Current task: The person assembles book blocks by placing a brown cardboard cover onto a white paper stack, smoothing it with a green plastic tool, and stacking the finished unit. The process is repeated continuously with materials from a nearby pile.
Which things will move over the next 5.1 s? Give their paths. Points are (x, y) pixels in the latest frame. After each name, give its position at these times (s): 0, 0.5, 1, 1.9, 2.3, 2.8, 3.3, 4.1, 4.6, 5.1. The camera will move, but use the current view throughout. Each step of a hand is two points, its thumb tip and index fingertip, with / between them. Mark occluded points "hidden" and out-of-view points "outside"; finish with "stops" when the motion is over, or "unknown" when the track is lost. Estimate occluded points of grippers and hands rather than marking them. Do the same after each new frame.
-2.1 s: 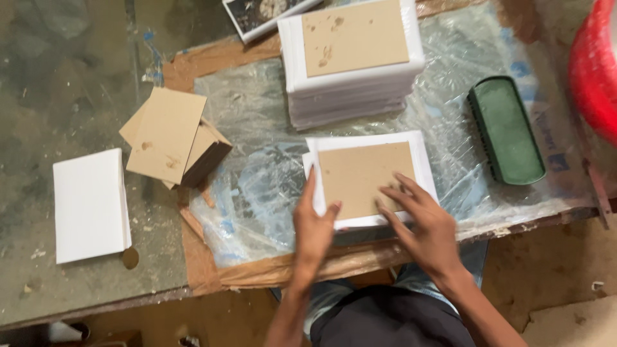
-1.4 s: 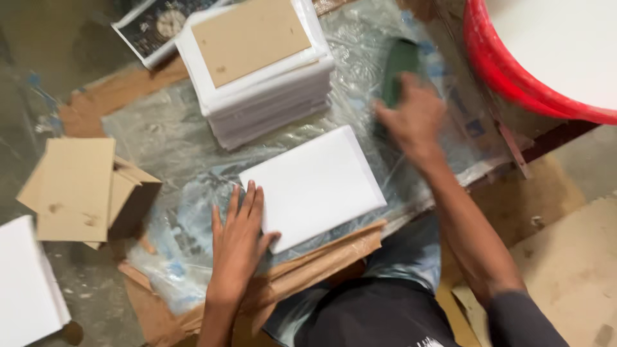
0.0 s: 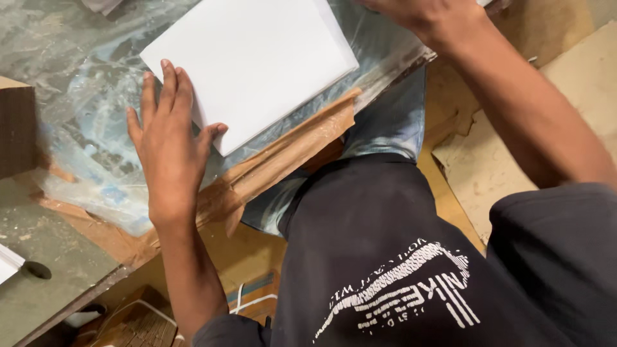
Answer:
brown cardboard sheet: outside outside outside outside (233, 84) (242, 81) (239, 84) (236, 82) (205, 78) outside
white paper sheet: (251, 60) (251, 60) (251, 60) (251, 60) (251, 60) (251, 60) (251, 60) (255, 81) (218, 85) outside
left hand: (224, 129)/(178, 70) (233, 129)/(193, 74) (239, 128)/(217, 76) outside (235, 138)/(233, 111) (255, 152)/(256, 119) (222, 106)/(179, 83) (196, 98)/(191, 102) (231, 130)/(171, 103) outside

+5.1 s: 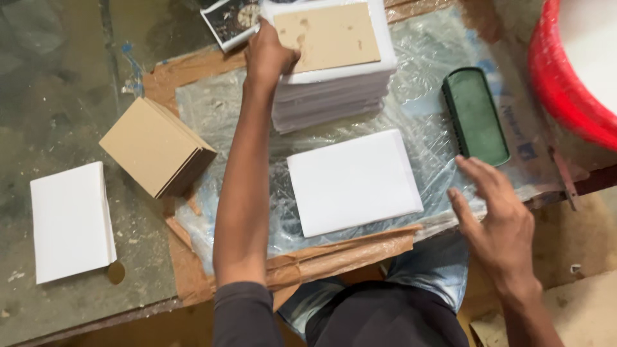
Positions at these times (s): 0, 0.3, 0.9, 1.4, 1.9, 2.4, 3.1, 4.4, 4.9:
green plastic brush: (476, 116) (474, 106) (466, 147) (355, 150) (489, 132) stops
brown cardboard sheet: (326, 37) (322, 67) (322, 67) (322, 67) (322, 67) (322, 67) (322, 67) hidden hidden
brown cardboard sheet: (148, 147) (148, 147) (148, 147) (148, 147) (154, 127) (148, 127) (355, 186) (352, 182) (353, 180)
white paper sheet: (328, 40) (329, 74) (329, 74) (329, 74) (329, 74) (329, 74) (329, 74) hidden hidden
left hand: (296, 45)/(261, 7) (307, 177)/(289, 136) (404, 225)/(407, 189) (351, 256)/(349, 230) (179, 117)/(156, 136) (173, 139)/(163, 144) (329, 230)/(342, 206) (318, 178)/(292, 159) (305, 174)/(298, 176)
right hand: (453, 187)/(465, 156) (448, 145)/(477, 115) (443, 188)/(469, 143) (364, 184)/(377, 144) (430, 203)/(434, 178) (406, 223)/(400, 201) (401, 203)/(403, 175) (356, 202)/(349, 176) (357, 200)/(352, 174)

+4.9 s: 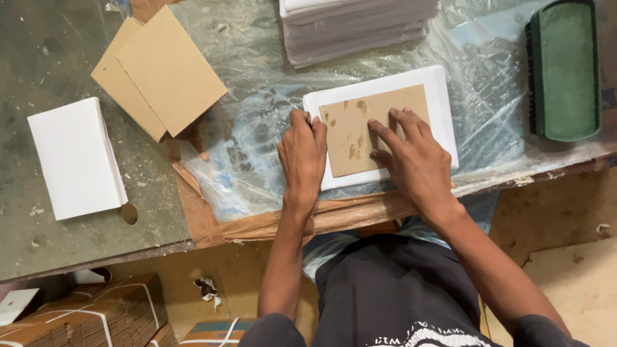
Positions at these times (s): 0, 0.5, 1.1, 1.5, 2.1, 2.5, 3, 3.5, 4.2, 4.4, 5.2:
green plastic brush: (565, 70) (565, 70) (565, 70) (351, 125) (276, 136) (549, 56) (559, 68) stops
brown cardboard sheet: (375, 131) (357, 134) outside outside outside outside outside outside outside outside hidden
brown cardboard sheet: (172, 70) (172, 70) (172, 70) (172, 70) (172, 70) (164, 57) (387, 139) (387, 136) (392, 131) (391, 130) outside
white paper sheet: (380, 129) (356, 133) outside outside outside outside outside outside outside outside hidden
white paper sheet: hidden (380, 127) (380, 127) (380, 127) (380, 127) (380, 127) (380, 127) (380, 127) (397, 128) (394, 127) outside
left hand: (319, 121)/(311, 123) (333, 161)/(299, 127) outside (332, 174)/(316, 125) (431, 194)/(451, 174) (253, 67)/(197, 65) (347, 172)/(362, 146) (351, 168)/(356, 142) (331, 126)/(319, 124) (336, 134)/(327, 126) outside
right hand: (376, 154)/(373, 123) (406, 157)/(402, 134) (532, 113)/(577, 71) (367, 154)/(375, 97) (284, 165)/(290, 107) (515, 87)/(548, 49) (454, 131)/(452, 102) (435, 134)/(437, 119) (387, 158)/(390, 129) (389, 156)/(392, 127) (524, 150)/(537, 118)

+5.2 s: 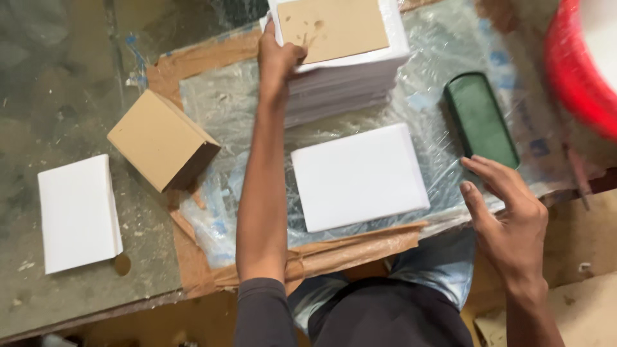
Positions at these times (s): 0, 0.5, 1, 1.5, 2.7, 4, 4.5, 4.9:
green plastic brush: (481, 122) (420, 137) (459, 141) (419, 112) (496, 121) stops
brown cardboard sheet: (333, 29) (337, 46) stops
brown cardboard sheet: (156, 140) (156, 140) (156, 140) (156, 140) (356, 176) (359, 175) (359, 178) (349, 134)
white paper sheet: (335, 33) (341, 53) stops
white paper sheet: (360, 177) (360, 177) (360, 177) (360, 177) (360, 177) (360, 177) (363, 178) (345, 141)
left hand: (302, 50)/(277, 14) (319, 204)/(301, 162) (385, 233)/(397, 197) (319, 219)/(322, 206) (326, 212)/(335, 189) (325, 174)/(298, 156) (306, 169)/(300, 168) (315, 158)/(292, 124)
right hand: (462, 186)/(466, 161) (395, 177)/(425, 148) (420, 173)/(452, 132) (403, 155)/(417, 120) (411, 184)/(408, 161) (350, 210)/(346, 173) (349, 208)/(349, 172) (392, 192)/(398, 158)

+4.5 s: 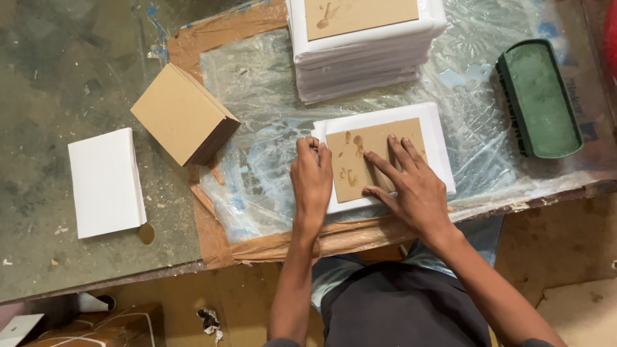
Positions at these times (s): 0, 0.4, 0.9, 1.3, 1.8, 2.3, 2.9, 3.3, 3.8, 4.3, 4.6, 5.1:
green plastic brush: (540, 99) (540, 99) (535, 91) (452, 131) (291, 164) (540, 97) stops
brown cardboard sheet: (378, 159) (368, 111) (365, 19) (365, 19) (365, 19) (365, 19) (365, 19) (365, 19) (365, 19) (365, 19) (365, 19) hidden
brown cardboard sheet: (177, 114) (177, 114) (177, 114) (177, 114) (177, 114) (170, 108) (379, 157) (378, 159) (378, 158) (379, 161) (382, 155) outside
white paper sheet: (384, 158) (364, 118) (363, 26) (363, 26) (363, 26) (363, 26) (363, 26) (363, 26) (363, 26) (363, 26) (363, 26) hidden
white paper sheet: hidden (381, 157) (381, 157) (381, 157) (381, 157) (381, 157) (381, 157) (381, 157) (381, 157) (383, 161) (385, 155) outside
left hand: (324, 148)/(317, 146) (333, 136)/(309, 99) (325, 76)/(288, 30) (335, 192)/(332, 150) (436, 237)/(448, 206) (218, 107)/(193, 125) (350, 203)/(363, 177) (352, 207)/(365, 179) (342, 160)/(315, 135) (333, 154)/(318, 150) (346, 172)/(327, 145) (323, 7)/outside
right hand: (367, 190)/(368, 152) (414, 174)/(423, 138) (494, 123)/(530, 84) (429, 160)/(446, 112) (294, 191)/(306, 142) (478, 153)/(500, 123) (440, 183)/(435, 161) (426, 181)/(431, 155) (376, 186)/(379, 158) (377, 185)/(379, 157) (377, 182)/(383, 151) (504, 118)/(535, 85)

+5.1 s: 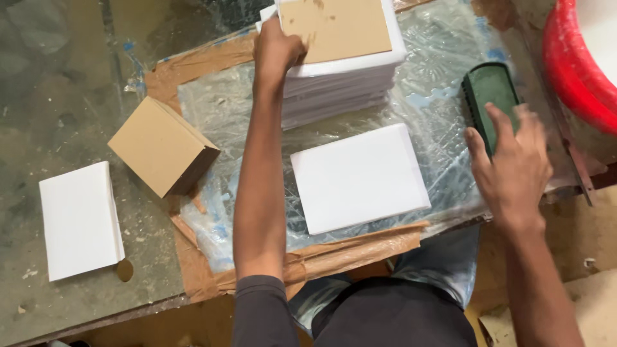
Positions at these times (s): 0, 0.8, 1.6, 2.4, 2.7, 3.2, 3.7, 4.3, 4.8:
green plastic brush: (494, 111) (335, 171) (344, 158) (510, 124) stops
brown cardboard sheet: (335, 28) (331, 75) stops
brown cardboard sheet: (156, 147) (156, 147) (156, 147) (322, 152) (357, 185) (359, 182) stops
white paper sheet: (336, 33) (325, 84) stops
left hand: (296, 46)/(274, 18) (325, 221)/(308, 178) (379, 248)/(382, 227) (283, 205)/(289, 184) (333, 232)/(344, 205) (338, 215)/(334, 190) (325, 184)/(297, 164) (325, 182)/(297, 164) (310, 173)/(302, 173)
right hand: (465, 141)/(488, 111) (330, 209)/(332, 164) (353, 192)/(364, 146) (411, 189)/(405, 164) (403, 195)/(400, 173) (401, 188)/(399, 173) (360, 207)/(353, 180) (360, 204)/(353, 178) (360, 203)/(357, 176)

